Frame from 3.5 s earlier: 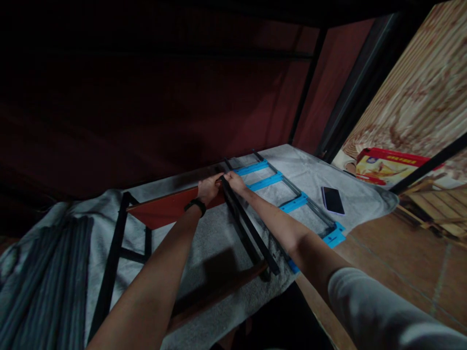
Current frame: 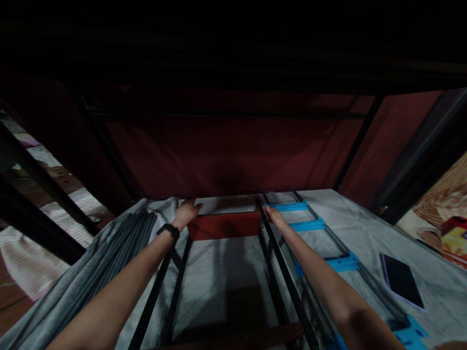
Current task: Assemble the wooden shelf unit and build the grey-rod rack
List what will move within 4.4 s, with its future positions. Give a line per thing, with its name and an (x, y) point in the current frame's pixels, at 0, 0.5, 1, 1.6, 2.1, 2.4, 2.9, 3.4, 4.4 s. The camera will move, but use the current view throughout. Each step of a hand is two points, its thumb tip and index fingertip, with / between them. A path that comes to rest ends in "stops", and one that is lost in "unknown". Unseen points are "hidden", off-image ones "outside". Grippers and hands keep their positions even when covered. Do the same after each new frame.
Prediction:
two-tier wooden shelf with black frame: (225, 274) (230, 277) (222, 266) (210, 246) (217, 258) (221, 257) (209, 259) (218, 248) (217, 259)
right hand: (264, 206)/(264, 213) (260, 205)/(262, 209) (281, 172)/(282, 177) (308, 197)/(294, 198) (324, 219)/(303, 210) (323, 218)/(307, 205) (304, 225)/(290, 211) (313, 224)/(310, 226) (318, 225)/(319, 226)

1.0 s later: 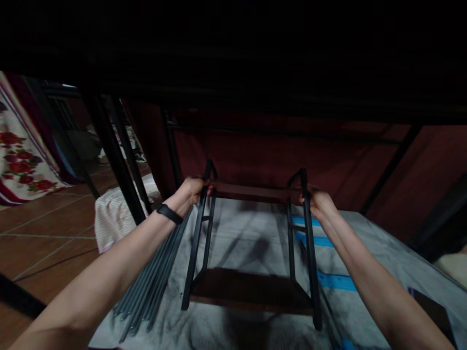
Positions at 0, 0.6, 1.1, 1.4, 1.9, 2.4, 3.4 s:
two-tier wooden shelf with black frame: (252, 243) (250, 222) (254, 230) (256, 230) (249, 229) (251, 229) (255, 230)
left hand: (212, 181)/(210, 180) (205, 197)/(204, 195) (205, 216)/(206, 208) (209, 216)/(208, 207) (195, 214)/(195, 207) unknown
right hand: (306, 182)/(306, 186) (327, 201)/(314, 201) (338, 218)/(321, 212) (337, 218)/(325, 209) (321, 220)/(311, 211) (328, 222)/(326, 225) (333, 223)/(334, 227)

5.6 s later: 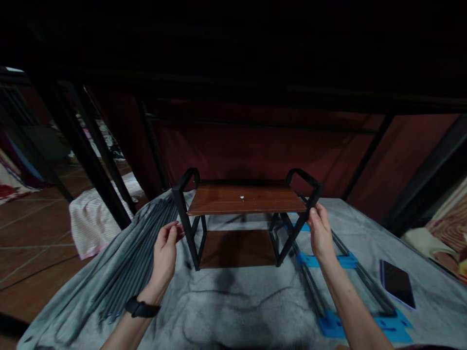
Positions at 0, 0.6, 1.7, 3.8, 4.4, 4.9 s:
left hand: (177, 227)/(178, 224) (190, 260)/(194, 248) (197, 267)/(193, 274) (198, 265)/(194, 271) (198, 267)/(194, 269) (195, 257)/(195, 241)

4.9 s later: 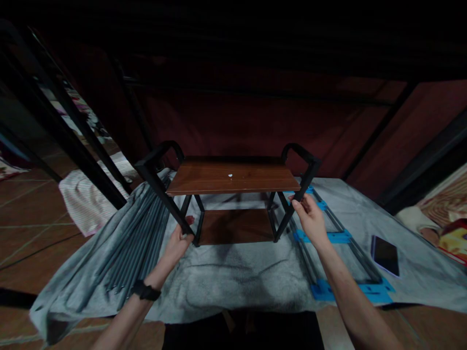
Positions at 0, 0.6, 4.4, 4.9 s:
two-tier wooden shelf with black frame: (232, 198) (242, 198) (235, 200) (236, 199)
left hand: (192, 235)/(192, 220) (198, 217)/(186, 201) (190, 161)/(187, 159) (191, 161)/(184, 157)
right hand: (294, 203)/(293, 195) (296, 207)/(299, 197) (289, 152)/(286, 153) (291, 148)/(288, 148)

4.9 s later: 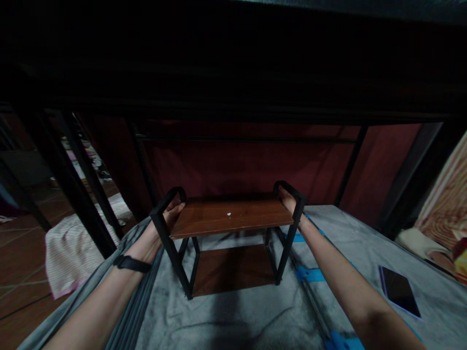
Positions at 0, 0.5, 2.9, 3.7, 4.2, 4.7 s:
two-tier wooden shelf with black frame: (231, 238) (231, 239) (230, 243) (230, 243) (230, 241) (273, 242)
right hand: (278, 185)/(276, 184) (279, 191)/(278, 196) outside (313, 196)/(309, 197) (289, 184)/(293, 184) (465, 145)/(431, 162)

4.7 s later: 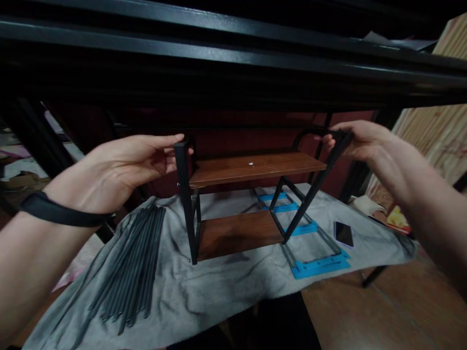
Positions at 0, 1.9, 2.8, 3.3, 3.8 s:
two-tier wooden shelf with black frame: (248, 196) (366, 313) (363, 319) (361, 323) (362, 315)
left hand: (179, 141)/(188, 145) (368, 340)/(354, 328) (366, 336)/(356, 336) (328, 310)/(322, 311) unknown

